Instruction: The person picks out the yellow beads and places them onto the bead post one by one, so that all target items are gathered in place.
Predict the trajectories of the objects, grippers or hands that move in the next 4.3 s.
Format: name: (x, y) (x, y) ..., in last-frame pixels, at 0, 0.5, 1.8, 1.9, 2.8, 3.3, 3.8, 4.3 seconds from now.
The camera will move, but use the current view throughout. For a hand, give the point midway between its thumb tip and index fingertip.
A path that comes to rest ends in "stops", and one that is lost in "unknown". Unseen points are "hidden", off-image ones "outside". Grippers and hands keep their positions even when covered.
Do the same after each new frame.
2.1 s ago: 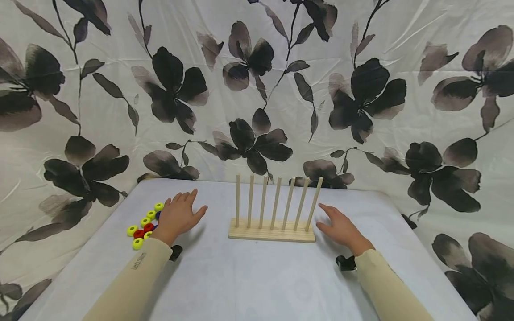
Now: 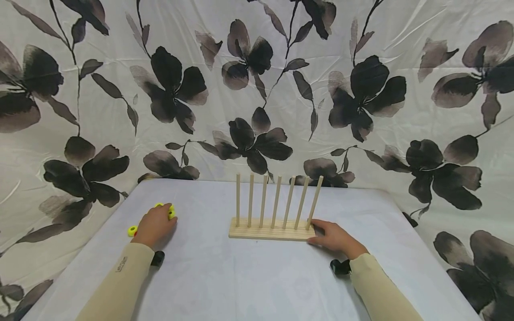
yellow bead: (172, 215) (174, 212) (191, 194) (193, 192) (205, 180) (215, 175) (225, 169) (238, 166)
left hand: (167, 212) (166, 215) (185, 193) (189, 191) (200, 180) (210, 174) (221, 168) (233, 165)

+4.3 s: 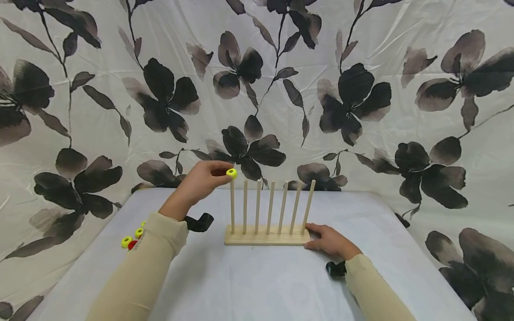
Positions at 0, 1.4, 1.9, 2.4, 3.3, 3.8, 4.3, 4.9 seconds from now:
yellow bead: (231, 173) (266, 169) (279, 170) (290, 169) (309, 174) (314, 177) (314, 178) (315, 181)
left hand: (227, 173) (261, 169) (273, 171) (284, 169) (303, 174) (307, 176) stops

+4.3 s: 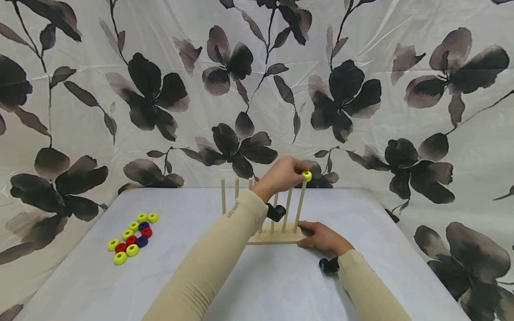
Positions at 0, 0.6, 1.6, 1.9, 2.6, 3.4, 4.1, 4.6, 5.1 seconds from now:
yellow bead: (306, 176) (307, 179) (295, 230) stops
left hand: (299, 174) (299, 175) (289, 172) (274, 167) (234, 166) (202, 175) (182, 185) (169, 194) (162, 203)

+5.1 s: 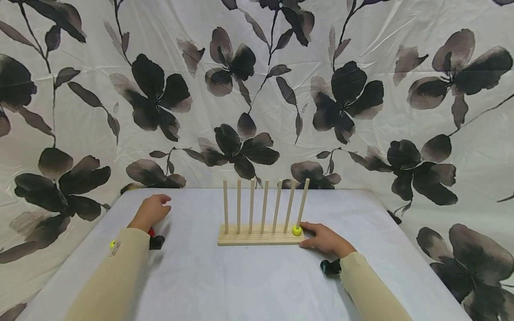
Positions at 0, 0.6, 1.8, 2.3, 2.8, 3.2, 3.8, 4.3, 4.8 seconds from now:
yellow bead: hidden hidden hidden hidden hidden (178, 203) (190, 195) (196, 189) (202, 184)
left hand: (164, 203) (159, 209) (156, 215) (155, 218) (162, 210) (171, 204) (183, 193) (190, 188) (196, 183)

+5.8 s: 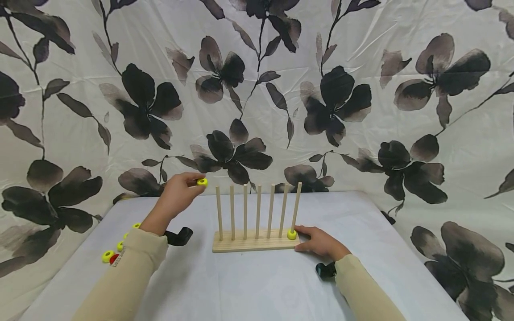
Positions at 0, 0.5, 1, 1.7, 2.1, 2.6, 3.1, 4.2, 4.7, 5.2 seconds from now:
yellow bead: (202, 182) (210, 177) (224, 174) (245, 173) (256, 174) (266, 174) (276, 175) (291, 178) (295, 179) (299, 179)
left hand: (198, 181) (206, 175) (219, 173) (240, 174) (249, 174) (261, 175) (269, 176) (284, 178) (287, 179) (291, 178)

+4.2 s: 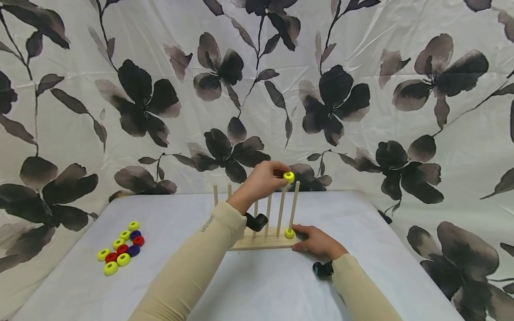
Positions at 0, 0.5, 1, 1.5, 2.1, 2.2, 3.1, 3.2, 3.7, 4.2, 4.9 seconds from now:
yellow bead: (289, 177) (292, 178) (297, 178) (298, 179) (290, 229) stops
left hand: (282, 177) (285, 178) (289, 177) (292, 178) (290, 177) (288, 176) (235, 172) (230, 172) (206, 180) (186, 190) (159, 212)

